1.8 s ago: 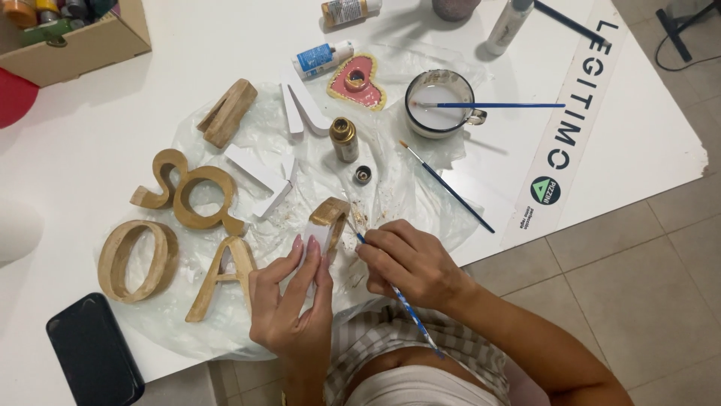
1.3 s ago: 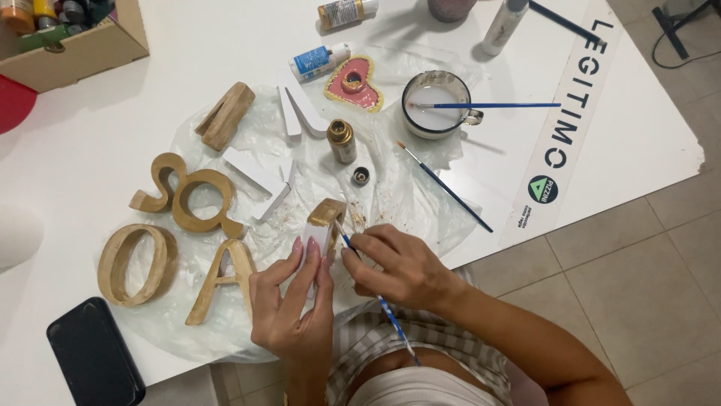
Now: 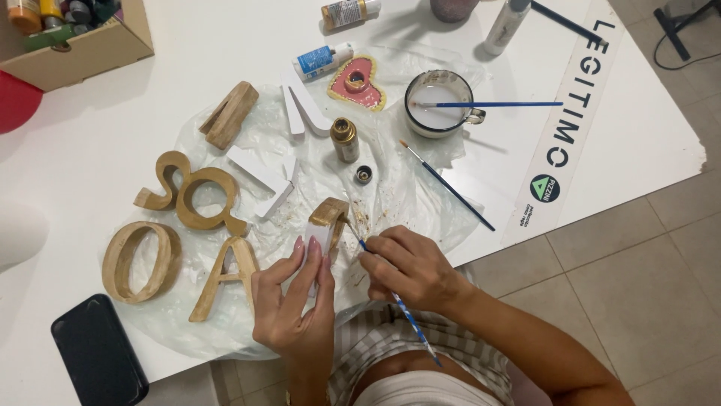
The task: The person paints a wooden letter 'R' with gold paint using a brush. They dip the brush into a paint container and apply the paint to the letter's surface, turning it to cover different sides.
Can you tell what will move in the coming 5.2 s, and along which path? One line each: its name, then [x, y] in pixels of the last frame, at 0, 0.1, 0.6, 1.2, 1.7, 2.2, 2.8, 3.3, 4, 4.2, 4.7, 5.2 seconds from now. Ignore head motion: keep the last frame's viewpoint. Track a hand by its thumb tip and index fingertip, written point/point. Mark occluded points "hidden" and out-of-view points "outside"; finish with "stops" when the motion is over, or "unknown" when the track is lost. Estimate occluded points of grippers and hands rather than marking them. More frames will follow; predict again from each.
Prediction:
gold and white letter R: [324, 229] [323, 229] [323, 227] [324, 228] [322, 229] [321, 227] [312, 229] [301, 262] [357, 267] [360, 265] stops
blue paintbrush with paint-stained handle: [393, 293] [392, 301] [381, 286] [381, 292] [384, 298] [396, 296] [399, 310] [443, 248] [407, 254] [407, 260] [406, 263] [456, 234]
left hand: [324, 251]/[316, 246] [325, 252]/[314, 248] [324, 252]/[313, 246] [324, 251]/[313, 245] [324, 250]/[314, 247] [324, 250]/[313, 246] [308, 251]/[294, 245] [241, 292]/[232, 252] [289, 294]/[293, 259] [290, 290]/[292, 258] [298, 294]/[293, 260] [302, 317]/[276, 289]
right hand: [366, 281]/[365, 256] [365, 288]/[360, 262] [359, 253]/[348, 248] [351, 276]/[347, 255] [359, 282]/[351, 258] [366, 289]/[367, 256] [373, 303]/[363, 269] [412, 241]/[415, 241] [374, 255]/[377, 253] [375, 261]/[379, 260] [386, 271]/[391, 266] [438, 237]/[445, 239]

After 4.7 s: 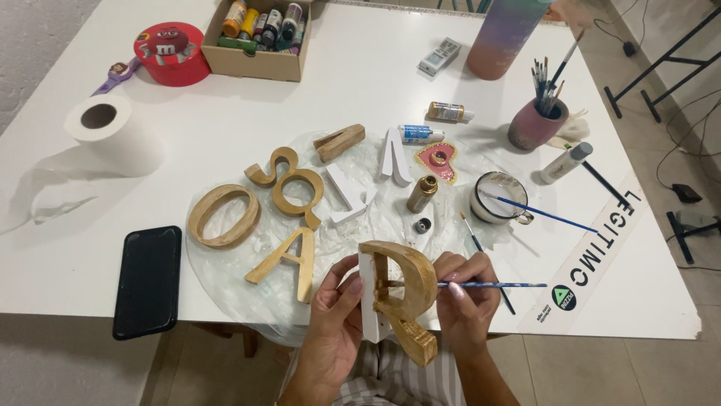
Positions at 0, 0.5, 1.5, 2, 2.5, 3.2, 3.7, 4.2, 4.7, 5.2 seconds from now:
gold and white letter R: [395, 297] [401, 293] [367, 263] [390, 265] [391, 266] [393, 274] [393, 274] [393, 274] [386, 278] [390, 280]
blue paintbrush with paint-stained handle: [467, 284] [509, 280] [490, 340] [589, 245] [529, 167] [488, 146] [506, 149] [456, 217] [425, 209] [439, 205]
left hand: [360, 282]/[357, 259] [364, 298]/[347, 271] [355, 284]/[329, 266] [371, 256]/[356, 231] [382, 240]/[381, 226] [412, 218]/[406, 185] [425, 204]/[419, 168] [351, 294]/[352, 281] [360, 292]/[355, 279] [358, 290]/[356, 279]
right hand: [449, 284]/[454, 283] [492, 279]/[499, 281] [490, 342]/[474, 333] [578, 231]/[558, 220] [515, 167]/[509, 165] [478, 147]/[472, 151] [495, 148]/[485, 160] [445, 221]/[436, 217] [413, 215]/[412, 221] [419, 212]/[417, 215]

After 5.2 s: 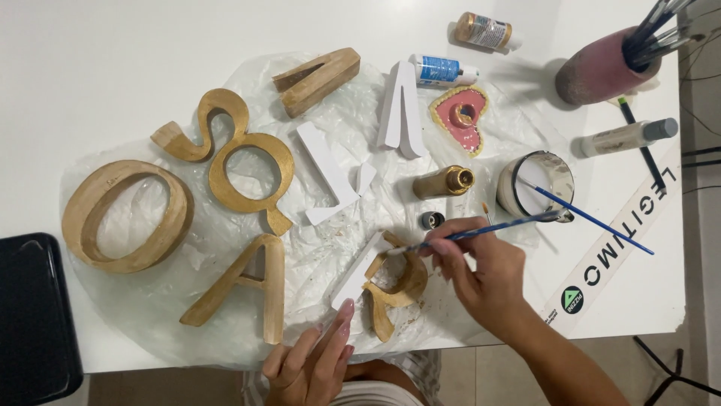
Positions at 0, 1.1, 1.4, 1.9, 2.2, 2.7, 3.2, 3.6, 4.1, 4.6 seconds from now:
blue paintbrush with paint-stained handle: [473, 232] [481, 235] [470, 234] [458, 226] [450, 243] [467, 235] [482, 227] [501, 232] [455, 264] [454, 265]
left hand: [348, 346]/[345, 328] [348, 328]/[348, 329] [354, 314]/[347, 330] [348, 329]/[346, 330] [346, 327]/[346, 329] [351, 320]/[346, 329] [345, 329]/[348, 329] [353, 315]/[348, 330] stops
right hand: [442, 241]/[437, 238] [446, 243]/[440, 246] [439, 243]/[437, 244] [429, 238]/[425, 234] [421, 254]/[418, 251] [432, 245]/[425, 242] [449, 232]/[445, 225] [460, 238]/[453, 230] [423, 274]/[418, 269] [423, 277]/[417, 270]

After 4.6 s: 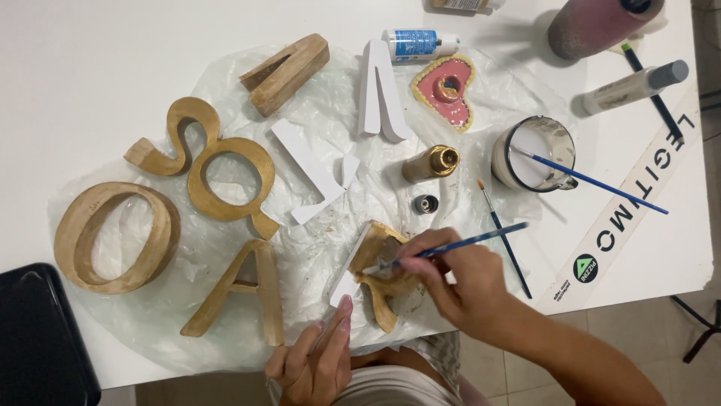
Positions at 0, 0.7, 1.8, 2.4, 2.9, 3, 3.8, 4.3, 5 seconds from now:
gold and white letter R: [373, 274] [374, 274] [374, 274] [372, 273] [378, 274] [378, 274] [381, 274] [372, 290] [397, 284]
blue paintbrush with paint-stained handle: [444, 248] [441, 235] [454, 240] [432, 258] [482, 200] [491, 202] [629, 299] [643, 320] [551, 348]
left hand: [350, 309]/[345, 327] [352, 299]/[346, 327] [348, 316]/[345, 325] [344, 320]/[345, 326] [339, 328]/[343, 327] [340, 326]/[343, 328] [351, 306]/[321, 296] [334, 322]/[324, 316] [363, 324]/[340, 310]
right hand: [411, 264]/[406, 257] [407, 250]/[400, 251] [416, 254]/[409, 255] [406, 274]/[400, 265] [447, 210]/[443, 205] [441, 220]/[436, 216] [589, 291]/[581, 286] [624, 314]/[604, 312] [542, 344]/[531, 339]

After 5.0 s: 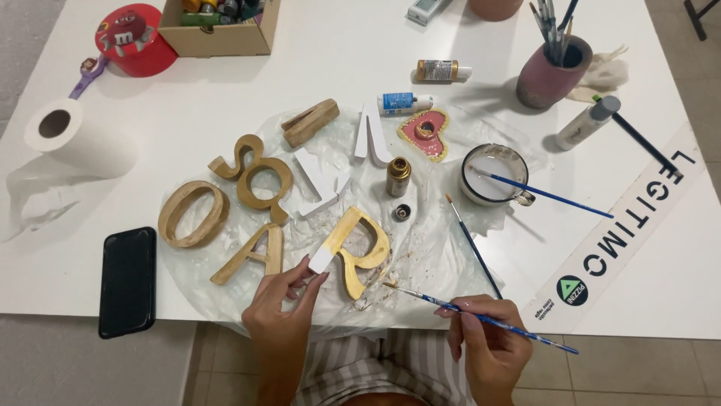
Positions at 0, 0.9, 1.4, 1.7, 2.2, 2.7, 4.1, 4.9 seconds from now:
gold and white letter R: [354, 251] [373, 245] [380, 252] [384, 256] [391, 259] [388, 257] [389, 257] [355, 247]
blue paintbrush with paint-stained handle: [479, 317] [485, 313] [434, 284] [434, 283] [442, 286] [450, 291] [428, 271] [431, 335]
left hand: [325, 279]/[305, 260] [340, 286]/[343, 275] [347, 300]/[353, 297] [349, 301]/[356, 300] [352, 303]/[363, 305] [352, 302]/[359, 304] [353, 302]/[361, 301] [339, 299]/[341, 287]
right hand: [470, 312]/[461, 308] [480, 313]/[469, 307] [437, 284]/[429, 283] [436, 286]/[428, 284] [436, 287]/[432, 287] [442, 291]/[439, 290] [429, 267]/[422, 274] [419, 331]/[413, 321]

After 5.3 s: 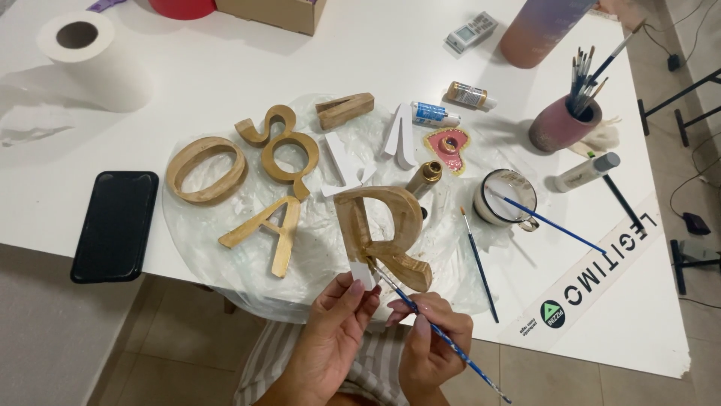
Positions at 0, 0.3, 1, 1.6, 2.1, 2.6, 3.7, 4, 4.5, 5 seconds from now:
blue paintbrush with paint-stained handle: [438, 330] [444, 336] [454, 327] [448, 335] [454, 345] [470, 300] [454, 275] [457, 276] [462, 281] [469, 285]
right hand: [421, 314]/[423, 312] [425, 317]/[423, 315] [432, 309]/[434, 305] [430, 316]/[430, 314] [434, 329]/[431, 321] [457, 294]/[448, 298] [443, 272]/[434, 274] [441, 274]/[436, 276] [447, 276]/[443, 279] [448, 282]/[444, 279]

